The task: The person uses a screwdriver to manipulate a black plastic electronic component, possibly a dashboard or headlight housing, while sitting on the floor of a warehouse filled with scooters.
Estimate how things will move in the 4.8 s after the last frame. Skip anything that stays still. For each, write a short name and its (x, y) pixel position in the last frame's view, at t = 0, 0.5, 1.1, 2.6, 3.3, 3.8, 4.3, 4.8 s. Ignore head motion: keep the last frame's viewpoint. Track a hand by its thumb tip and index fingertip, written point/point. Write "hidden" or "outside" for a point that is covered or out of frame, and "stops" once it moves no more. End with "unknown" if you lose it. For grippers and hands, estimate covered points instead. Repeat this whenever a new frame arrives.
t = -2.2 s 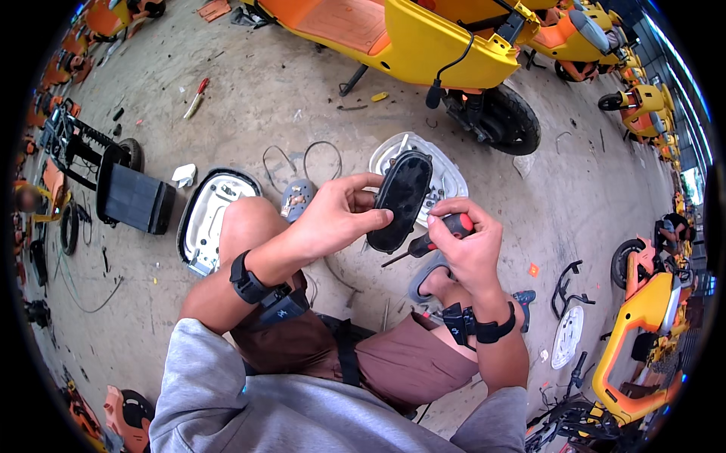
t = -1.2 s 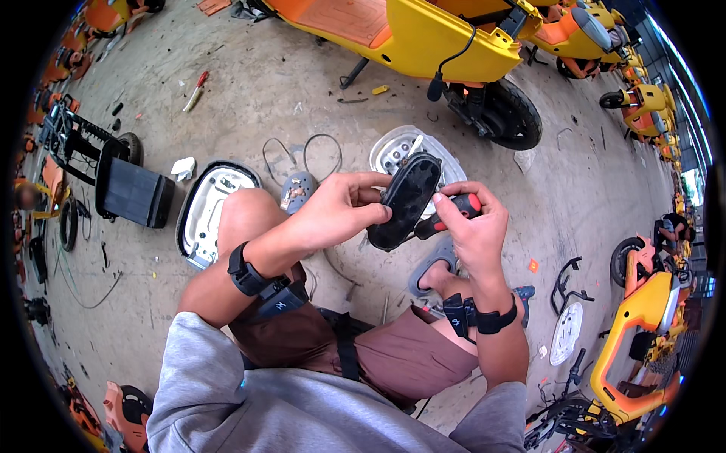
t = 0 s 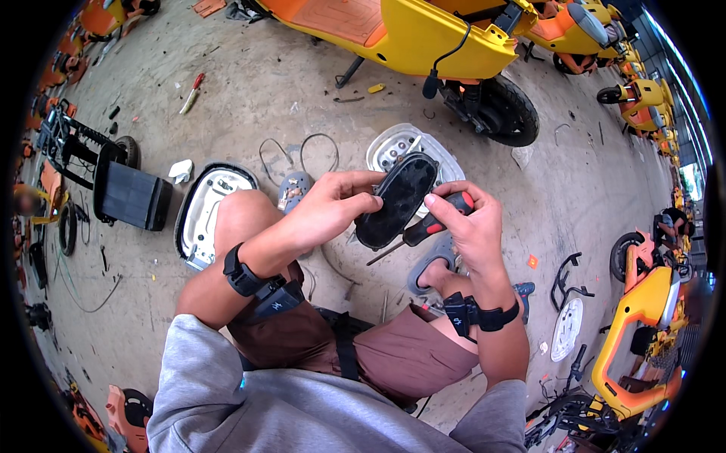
black oval dashboard display unit: (398, 200) (398, 202) (397, 200) (375, 199) (373, 194) (374, 197) (373, 204) (373, 209)
screwdriver with black and red handle: (423, 229) (426, 235) (424, 232) (503, 225) (485, 207) (487, 204) (486, 226) (486, 228)
left hand: (377, 198)/(391, 177) (381, 200)/(396, 181) (393, 205)/(393, 185) (370, 196)/(364, 179) (370, 190)/(363, 173) (377, 188)/(370, 176) (374, 191)/(375, 190) (372, 176)/(378, 194)
right hand: (433, 197)/(434, 195) (431, 200)/(427, 200) (431, 200)/(425, 196) (596, 235)/(565, 220) (573, 225)/(558, 182) (555, 229)/(582, 175) (563, 272)/(584, 208) (563, 275)/(583, 224)

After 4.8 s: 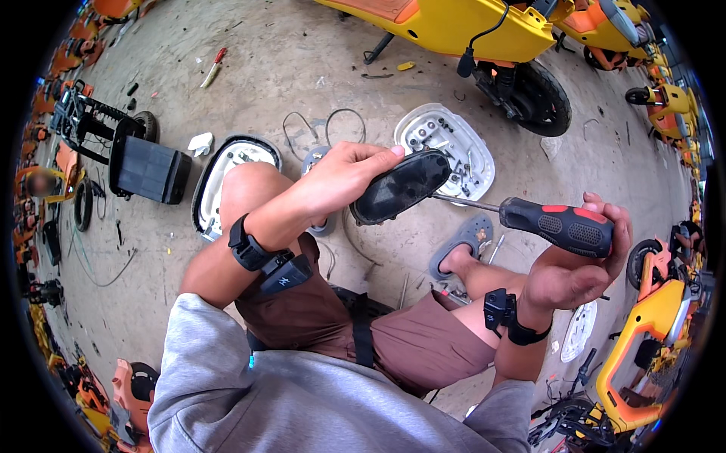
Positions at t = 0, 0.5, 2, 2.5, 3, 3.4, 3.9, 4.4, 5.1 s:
black oval dashboard display unit: (402, 187) (402, 195) (406, 194) (406, 191) (406, 192) (400, 189) (397, 185) (397, 181) (395, 171)
screwdriver with black and red handle: (524, 215) (519, 225) (512, 219) (512, 212) (511, 217) (509, 214) (508, 213) (513, 211) (514, 198)
left hand: (403, 151)/(407, 171) (407, 158)/(409, 181) (409, 169)/(411, 181) (411, 165)/(413, 177) (409, 166)/(413, 176) (405, 160)/(409, 171) (399, 158)/(402, 170) (397, 150)/(401, 164) (389, 138)/(395, 151)
right hand: (598, 274)/(623, 221) (593, 289)/(615, 228) (581, 269)/(608, 223) (582, 262)/(600, 209) (586, 256)/(610, 202) (577, 267)/(607, 209) (578, 262)/(618, 196) (580, 249)/(621, 213) (578, 240)/(613, 190)

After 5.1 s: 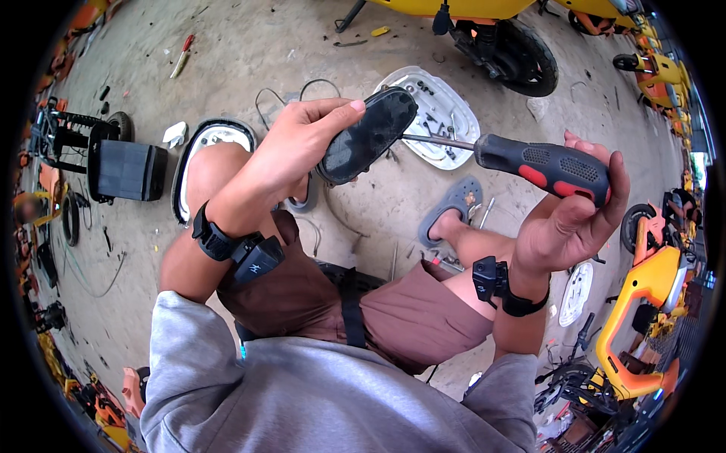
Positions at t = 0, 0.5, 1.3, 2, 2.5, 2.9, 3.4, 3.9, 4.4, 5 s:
black oval dashboard display unit: (369, 135) (363, 128) (323, 123) (306, 101) (312, 99) (308, 110) (325, 104) (321, 129) (375, 82) (337, 56)
screwdriver with black and red handle: (505, 155) (504, 139) (531, 116) (486, 115) (591, 148) (520, 135) (503, 107) (513, 135) (561, 191) (475, 175)
left hand: (358, 99)/(368, 114) (351, 95)/(360, 116) (320, 80)/(332, 98) (287, 80)/(300, 91) (293, 90)/(299, 93) (303, 107)/(287, 93) (322, 134)/(328, 97) (312, 112)/(293, 105) (362, 73)/(366, 63) (307, 54)/(334, 37)
right hand: (582, 204)/(619, 148) (565, 181)/(610, 127) (491, 136)/(566, 94) (441, 133)/(514, 101) (610, 170)/(611, 174) (524, 141)/(523, 143) (506, 115)/(508, 117) (525, 155)/(519, 151) (590, 219)/(566, 212) (515, 202)/(485, 203)

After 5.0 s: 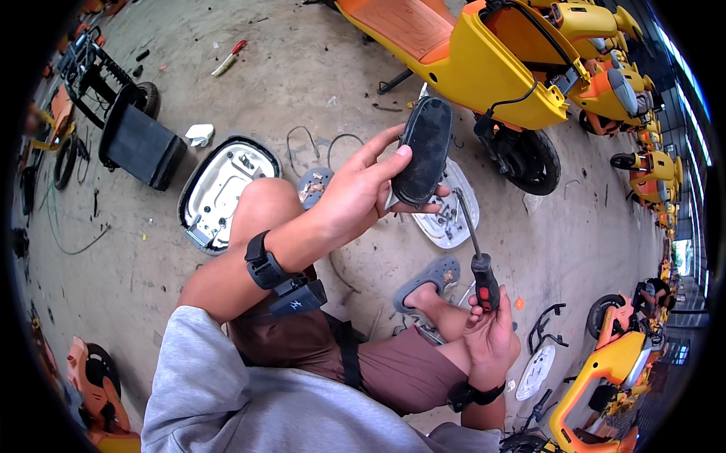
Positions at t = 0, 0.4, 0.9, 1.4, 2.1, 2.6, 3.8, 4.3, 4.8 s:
black oval dashboard display unit: (422, 151) (424, 149) (425, 150) (426, 153) (424, 155) (424, 155) (415, 149) (415, 160) (425, 166)
screwdriver with black and red handle: (481, 263) (473, 252) (465, 258) (467, 256) (470, 256) (469, 255) (541, 249) (510, 272) (507, 269)
left hand: (407, 144)/(418, 129) (404, 145)/(422, 129) (406, 149)/(420, 128) (408, 154)/(423, 135) (406, 154)/(418, 136) (425, 188)/(416, 140) (428, 202)/(413, 138) (423, 216)/(413, 149) (427, 222)/(421, 152)
right hand: (507, 289)/(485, 287) (499, 277)/(480, 285) (488, 279)/(473, 290) (492, 281)/(471, 283) (499, 280)/(480, 291) (500, 281)/(476, 288) (543, 310)/(551, 284) (563, 304)/(566, 275) (557, 308)/(565, 278)

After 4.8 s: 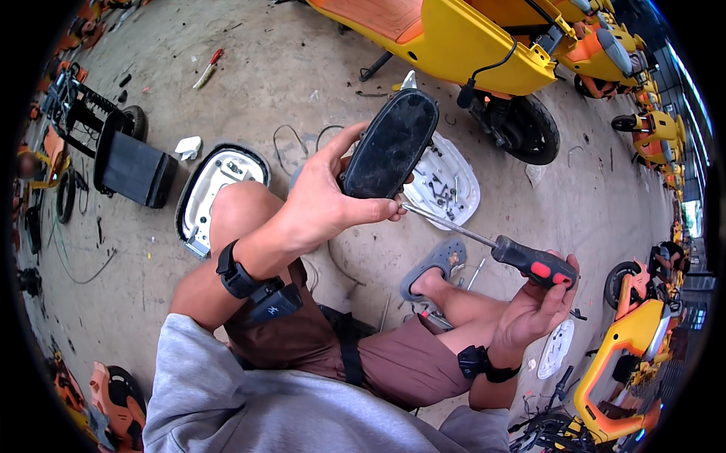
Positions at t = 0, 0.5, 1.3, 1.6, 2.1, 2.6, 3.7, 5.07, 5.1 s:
black oval dashboard display unit: (391, 147) (396, 156) (394, 163) (393, 179) (396, 184) (392, 188) (393, 185) (402, 211) (401, 215)
screwdriver with black and red handle: (505, 249) (499, 248) (513, 249) (501, 258) (495, 254) (482, 258) (496, 249) (493, 256) (491, 258)
left hand: (397, 208)/(388, 133) (388, 212)/(380, 135) (390, 196)/(391, 147) (388, 188)/(395, 152) (392, 198)/(399, 158) (391, 197)/(396, 163) (385, 187)/(386, 166) (398, 216)/(402, 189) (399, 217)/(403, 191)
right hand: (564, 290)/(571, 255) (559, 283)/(564, 253) (573, 295)/(576, 258) (557, 305)/(574, 263) (548, 300)/(569, 260) (534, 305)/(559, 258) (557, 293)/(569, 255) (557, 287)/(601, 242) (558, 286)/(605, 242)

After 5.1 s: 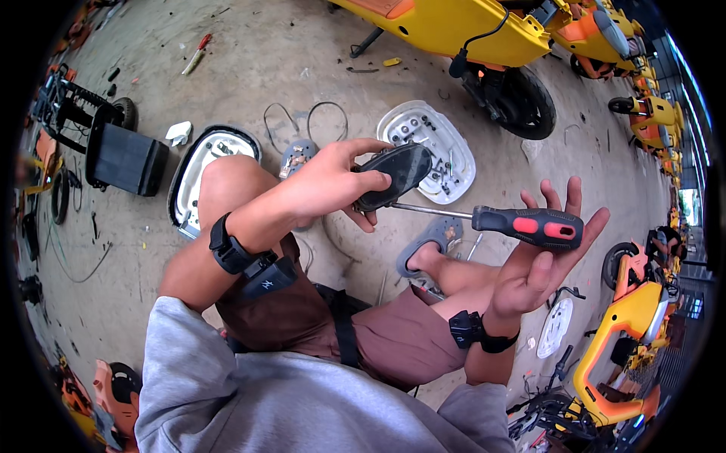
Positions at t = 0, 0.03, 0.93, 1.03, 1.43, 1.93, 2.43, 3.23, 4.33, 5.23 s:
black oval dashboard display unit: (394, 177) (393, 181) (390, 191) (390, 190) (389, 188) (389, 185) (387, 183) (385, 178) stops
screwdriver with black and red handle: (490, 220) (489, 222) (477, 204) (476, 208) (475, 209) (475, 209) (473, 209) (471, 210) (475, 214) (465, 211)
left hand: (389, 181)/(393, 155) (390, 182)/(394, 157) (386, 194)/(392, 173) (385, 193)/(392, 173) (384, 190)/(389, 171) (386, 191)/(387, 166) (382, 189)/(384, 163) (384, 182)/(385, 156) stops
right hand: (560, 252)/(602, 206) (561, 250)/(607, 207) (548, 216)/(585, 174) (537, 221)/(573, 181) (548, 233)/(577, 194) (554, 236)/(575, 198) (547, 231)/(573, 199) (549, 236)/(575, 209) (566, 251)/(592, 196) (536, 247)/(563, 191)

